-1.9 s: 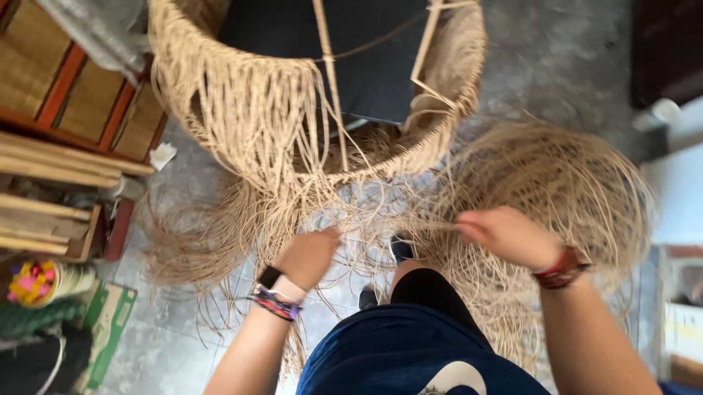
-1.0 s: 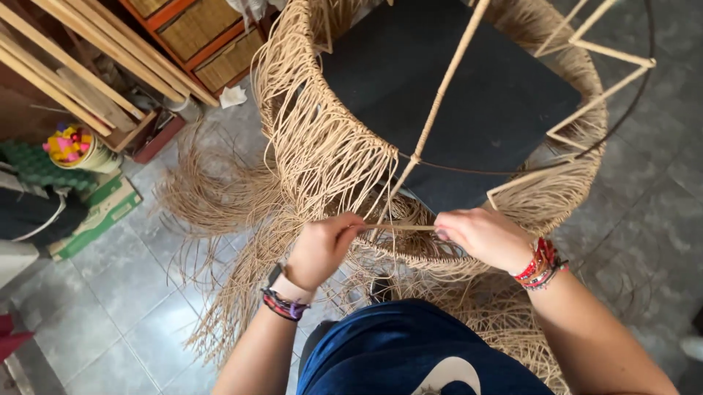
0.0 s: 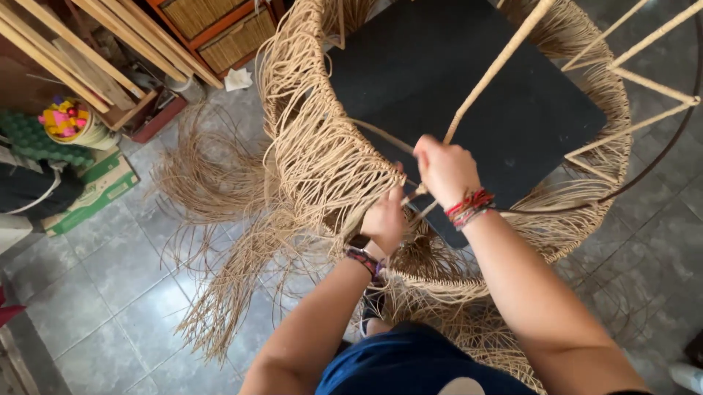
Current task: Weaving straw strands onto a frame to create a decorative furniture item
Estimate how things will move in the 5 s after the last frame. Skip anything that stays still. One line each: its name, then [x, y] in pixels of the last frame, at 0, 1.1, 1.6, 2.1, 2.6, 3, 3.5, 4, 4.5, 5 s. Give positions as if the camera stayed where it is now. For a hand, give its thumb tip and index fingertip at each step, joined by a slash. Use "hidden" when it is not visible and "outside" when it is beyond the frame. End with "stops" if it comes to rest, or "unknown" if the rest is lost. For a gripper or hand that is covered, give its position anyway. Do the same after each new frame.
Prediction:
long tan straw strand: [395, 143] [413, 198] [403, 206] [405, 215] [409, 228] [402, 222] [403, 233] [401, 234] [398, 215] [395, 216]
left hand: [392, 199]/[398, 190] [413, 192]/[409, 186] [401, 238]/[399, 240] [411, 240]/[419, 240] [405, 283]/[412, 289] [400, 247]/[419, 253] [407, 254]/[415, 248] [391, 306]/[373, 318] [392, 233]/[408, 239] [392, 235]/[407, 240]
right hand: [421, 153]/[422, 156] [418, 216]/[415, 208] [408, 226]/[404, 220] [413, 219]/[411, 215] [415, 217]/[408, 213] [409, 214]/[402, 207] stops

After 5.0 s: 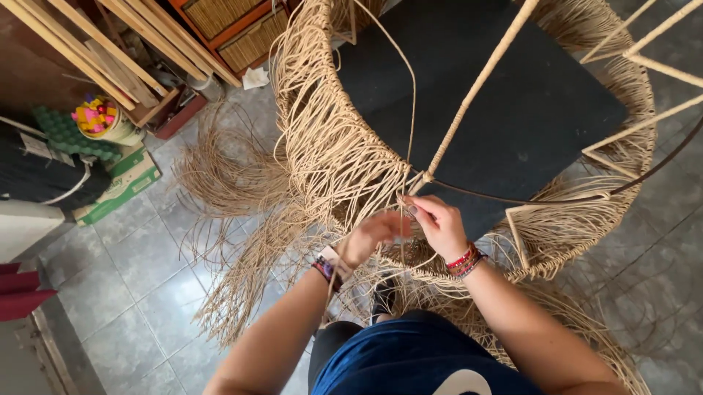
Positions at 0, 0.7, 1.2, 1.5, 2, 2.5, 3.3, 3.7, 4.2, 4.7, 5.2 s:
long tan straw strand: [401, 208] [398, 204] [393, 206] [398, 209] [405, 201] [408, 185] [397, 221] [408, 205] [361, 207] hidden hidden
left hand: [397, 227]/[412, 233] [408, 222]/[416, 218] [404, 248]/[398, 259] [395, 216]/[398, 210] [415, 193]/[423, 188] [407, 148]/[410, 151] [400, 210]/[411, 212] [410, 226]/[414, 238] [305, 241]/[313, 229] [386, 322]/[396, 320] outside
right hand: [413, 206]/[405, 197] [411, 206]/[403, 198] [408, 206]/[397, 197] [402, 214]/[395, 212] [416, 213]/[406, 221] [420, 215]/[410, 215] [399, 248]/[388, 244] [421, 187]/[419, 174] [413, 180]/[412, 157] [423, 367]/[439, 346] outside

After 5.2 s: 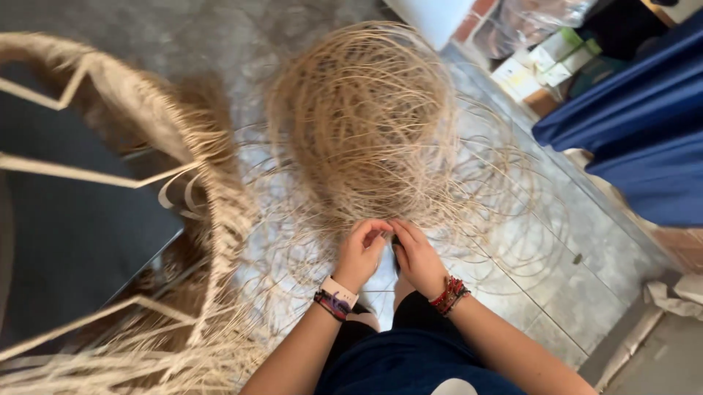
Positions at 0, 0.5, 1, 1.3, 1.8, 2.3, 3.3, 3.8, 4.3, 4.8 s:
long tan straw strand: hidden hidden [404, 142] [430, 147] [493, 253] [507, 300] [569, 224] [556, 226] [543, 230] [572, 229]
left hand: [382, 237]/[390, 227] [404, 171]/[409, 164] [395, 187]/[399, 183] [418, 180]/[432, 186] [492, 256]/[494, 262] [463, 238]/[475, 237] [568, 244]/[565, 255] [516, 214]/[524, 191] [550, 260]/[561, 269] [596, 266]/[603, 284]
right hand: [395, 247]/[388, 222] [421, 151]/[420, 147] [405, 136]/[402, 137] [434, 148]/[438, 146] [524, 264]/[488, 261] [538, 325]/[523, 324] [583, 198]/[538, 222] [581, 201]/[565, 220] [529, 179]/[507, 181] [567, 190]/[522, 211]

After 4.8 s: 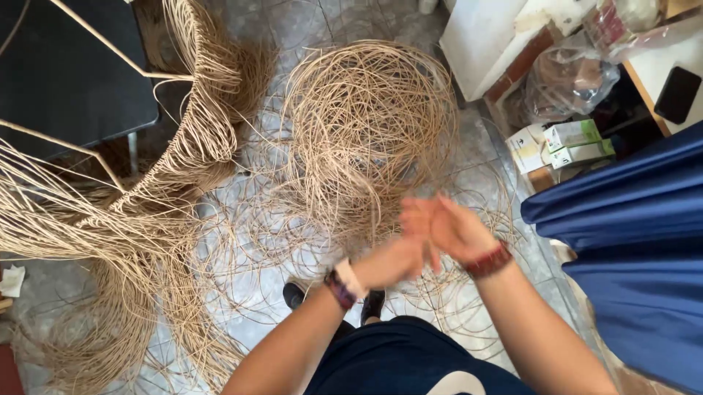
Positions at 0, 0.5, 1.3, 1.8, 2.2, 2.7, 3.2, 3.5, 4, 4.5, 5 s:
long tan straw strand: [426, 225] [418, 202] [432, 218] [420, 224] [393, 181] [401, 188] [385, 185] [351, 181] [333, 226] [210, 243] [126, 245]
left hand: [424, 260]/[422, 280] [416, 211]/[440, 205] [411, 247]/[426, 255] [380, 199]/[400, 190] [384, 200]/[402, 200] [362, 201]/[379, 193] [395, 204]/[419, 195] [361, 189]/[379, 205] [336, 262]/[327, 204] [184, 274]/[171, 221] [106, 292]/[73, 246]
right hand: [441, 190]/[402, 201] [446, 193]/[403, 193] [455, 163]/[423, 166] [421, 242]/[409, 249] [407, 256]/[395, 246] [414, 208]/[408, 228] [402, 217]/[398, 234] [388, 232]/[383, 253] [343, 239]/[345, 238] [268, 240]/[267, 233] [168, 220]/[188, 226]

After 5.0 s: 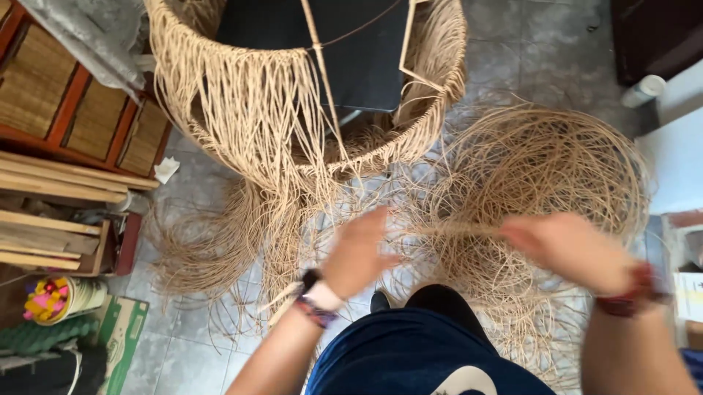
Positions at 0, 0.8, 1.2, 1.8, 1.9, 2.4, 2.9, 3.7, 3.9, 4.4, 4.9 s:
long tan straw strand: [442, 230] [480, 196] [480, 202] [378, 180] [361, 171] [336, 118] [289, 18] [337, 76] [334, 69] [332, 59] [323, 61]
left hand: [401, 259]/[388, 206] [416, 225]/[417, 219] [492, 221]/[478, 188] [373, 191]/[373, 185] [347, 186]/[355, 180] [307, 130]/[317, 139] [341, 71]/[344, 55] [357, 107]/[357, 112] [350, 99]/[349, 103] [331, 61]/[321, 56] [332, 87]/[337, 96]
right hand: [510, 233]/[505, 243] [549, 193]/[548, 194] [491, 209]/[472, 207] [392, 177]/[374, 181] [389, 164]/[366, 161] [373, 106]/[375, 108] [307, 7]/[288, 4] [331, 60]/[317, 27] [345, 83]/[332, 87] [340, 60]/[337, 57] [334, 78]/[332, 77]

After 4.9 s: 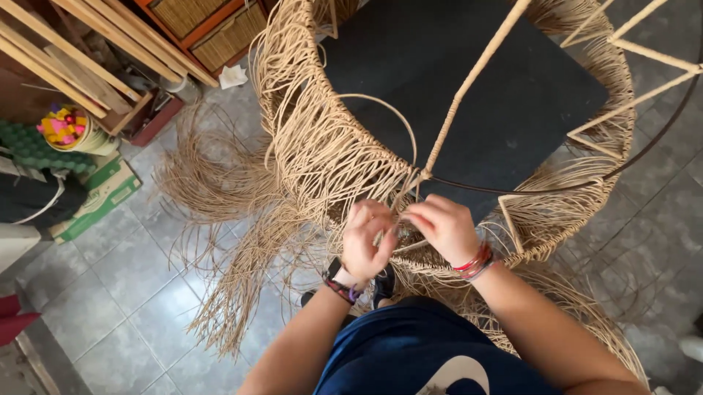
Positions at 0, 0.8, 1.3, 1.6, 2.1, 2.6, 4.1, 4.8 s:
long tan straw strand: [409, 187] [398, 202] [407, 216] [406, 218] [393, 209] [396, 202] stops
left hand: [395, 225]/[394, 231] [411, 231]/[411, 253] [391, 277]/[396, 296] [386, 295]/[383, 305] [407, 236]/[419, 239] [397, 229]/[410, 222] [382, 220]/[398, 238] [392, 211]/[394, 204]
right hand: [405, 213]/[404, 210] [409, 204]/[401, 201] [405, 201]/[398, 196] [408, 203]/[400, 199] [396, 206]/[390, 202] [399, 204]/[393, 200] [393, 207]/[385, 202] [396, 212]/[381, 214]

